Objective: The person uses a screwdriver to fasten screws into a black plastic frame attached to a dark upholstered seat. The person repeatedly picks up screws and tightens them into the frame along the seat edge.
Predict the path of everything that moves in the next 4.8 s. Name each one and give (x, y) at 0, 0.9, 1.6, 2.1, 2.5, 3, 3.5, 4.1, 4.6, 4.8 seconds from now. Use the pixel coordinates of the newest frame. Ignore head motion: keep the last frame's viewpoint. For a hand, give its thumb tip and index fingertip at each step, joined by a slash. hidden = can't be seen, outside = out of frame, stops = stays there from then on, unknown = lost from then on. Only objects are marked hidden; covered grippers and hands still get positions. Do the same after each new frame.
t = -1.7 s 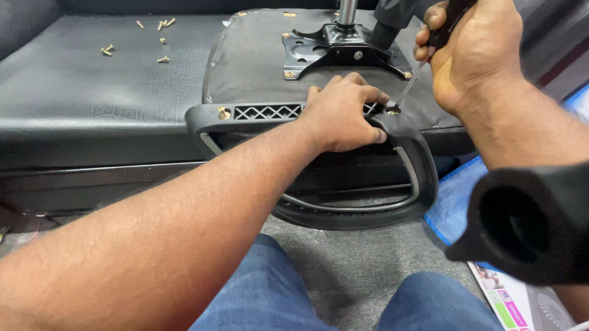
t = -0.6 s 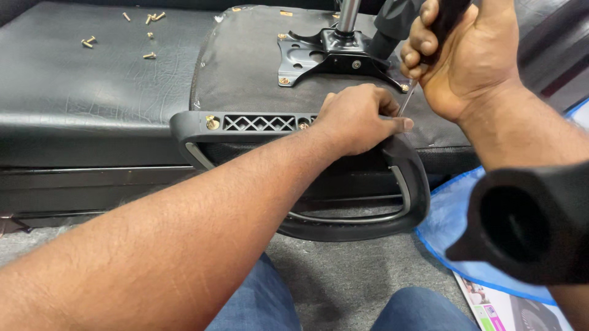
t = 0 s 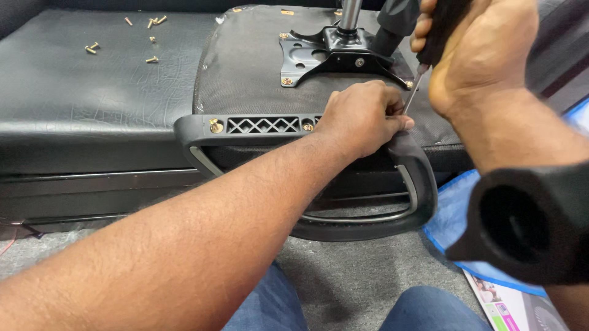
black-handled screwdriver: (426, 61) (430, 61) (432, 66) (434, 67) (434, 64) (435, 63) (433, 63) (444, 52) (437, 52) (440, 49)
left hand: (413, 127)/(394, 120) (415, 120)/(402, 104) (421, 128)/(394, 120) (417, 125)/(402, 115) (414, 126)/(394, 119) stops
right hand: outside/(457, 16) outside/(447, 19) (479, 2)/(452, 30) outside/(448, 29) (471, 8)/(454, 19) (471, 13)/(453, 28) (469, 6)/(446, 24) (449, 39)/(460, 15) (424, 42)/(437, 23) (440, 41)/(449, 15)

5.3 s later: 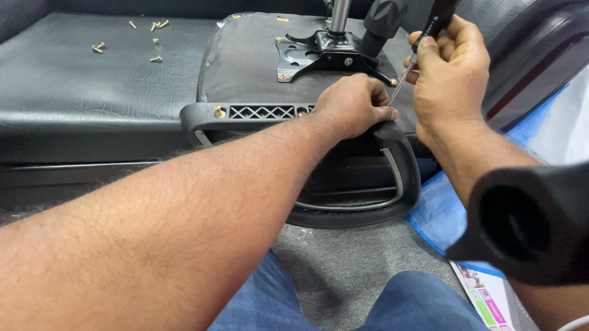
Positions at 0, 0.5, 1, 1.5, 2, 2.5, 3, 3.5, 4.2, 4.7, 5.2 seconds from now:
black-handled screwdriver: (420, 48) (396, 22) (327, 37) (326, 49) (322, 50) (326, 55) (316, 52) stops
left hand: (398, 117)/(382, 111) (350, 100)/(347, 64) (316, 123)/(301, 108) (311, 108)/(303, 102) (310, 110)/(302, 108) (311, 107)/(303, 106) (311, 108)/(303, 104) (324, 122)/(300, 112) (313, 102)/(303, 105) (314, 105)/(301, 106) (317, 108)/(300, 108)
right hand: (422, 38)/(431, 21) (403, 2)/outside (327, 30)/(327, 14) (335, 33)/(328, 12) (316, 19)/(322, 15) (330, 20)/(329, 23) outside/(324, 0) outside/(322, 9) outside outside outside

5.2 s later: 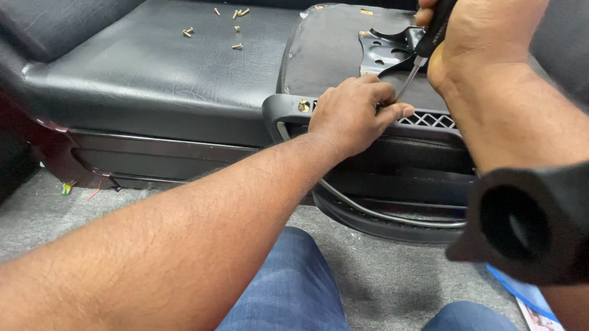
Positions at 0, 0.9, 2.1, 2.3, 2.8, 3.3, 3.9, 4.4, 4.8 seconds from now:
black-handled screwdriver: (423, 53) (434, 53) (432, 52) (435, 51) (464, 44) (415, 64) (383, 86) (377, 89) (340, 97)
left hand: (412, 113)/(388, 110) (406, 114)/(392, 109) (407, 115)/(384, 112) (407, 115)/(384, 111) (405, 121)/(378, 115) (316, 89)/(311, 89) (319, 96)/(311, 95) (320, 102)/(316, 94) (321, 105)/(319, 95)
right hand: outside outside outside outside (449, 26)/(443, 40) (386, 71)/(397, 70) (362, 89)/(362, 93) (352, 120)/(358, 111) (330, 136)/(347, 115)

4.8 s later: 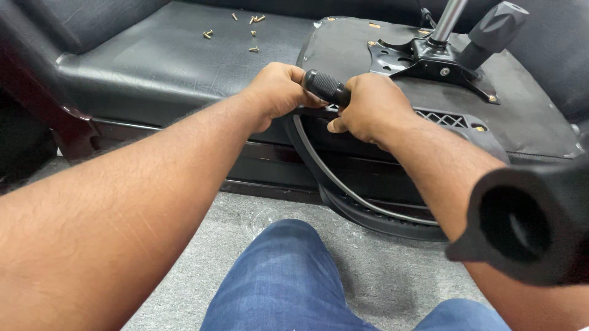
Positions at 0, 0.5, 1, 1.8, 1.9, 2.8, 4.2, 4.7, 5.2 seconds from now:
black-handled screwdriver: (342, 96) (355, 87) (354, 83) (355, 98) (356, 96) (394, 73) (337, 71) (331, 75) (337, 77)
left hand: (325, 103)/(323, 95) (327, 98)/(323, 95) (323, 95)/(319, 88) (315, 102)/(314, 90) (315, 127)/(319, 88) (320, 113)/(323, 98) (314, 123)/(300, 86) stops
right hand: (332, 131)/(349, 112) (336, 122)/(353, 104) (337, 119)/(351, 96) (340, 128)/(362, 107) (341, 123)/(364, 102) (363, 94)/(379, 89) (326, 99)/(318, 91) (321, 101)/(327, 96) (323, 102)/(331, 99)

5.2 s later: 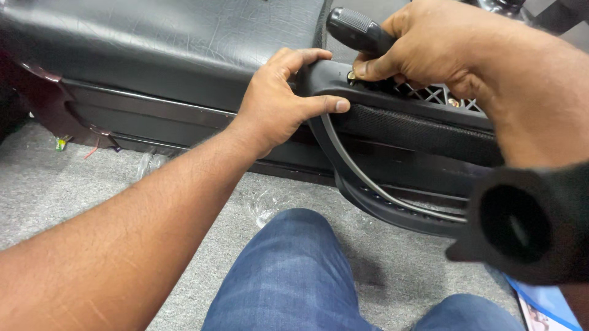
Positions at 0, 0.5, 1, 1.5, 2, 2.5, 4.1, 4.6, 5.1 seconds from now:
black-handled screwdriver: (383, 42) (381, 43) (391, 45) (395, 48) (382, 54) (387, 54) (377, 47) (424, 45) outside
left hand: (344, 109)/(332, 57) (349, 107)/(332, 47) (357, 77)/(348, 67) (359, 91)/(339, 64) (351, 74)/(330, 64) (340, 72)/(330, 61) (352, 76)/(332, 53) (357, 75)/(340, 36) (361, 77)/(352, 56)
right hand: (360, 77)/(369, 73) (355, 78)/(350, 64) (363, 68)/(365, 60) (367, 73)/(371, 59) (369, 87)/(361, 72) (370, 88)/(364, 74) (360, 81)/(371, 60) (402, 7)/(397, 18) outside

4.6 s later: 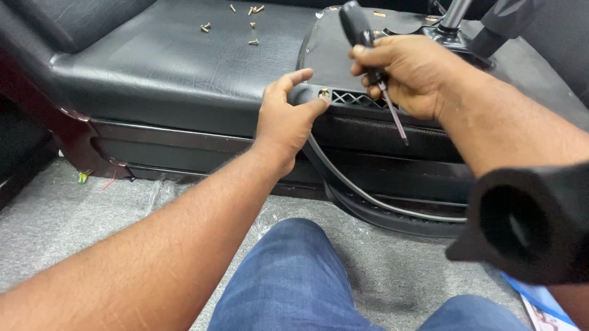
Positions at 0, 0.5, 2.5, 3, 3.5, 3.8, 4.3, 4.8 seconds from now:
black-handled screwdriver: (375, 74) (376, 29) (358, 41) (353, 35) (333, 20) (330, 16) (336, 22) (341, 21)
left hand: (326, 101)/(310, 72) (330, 102)/(322, 87) (325, 102)/(321, 82) (325, 97)/(325, 92) (324, 99)/(327, 94) (323, 98)/(328, 92) (340, 88)/(328, 89) (337, 96)/(324, 96)
right hand: (353, 48)/(352, 56) outside outside/(372, 16) outside/(369, 8) (328, 1)/(320, 4) outside (316, 1)/(331, 3) (321, 7)/(341, 2)

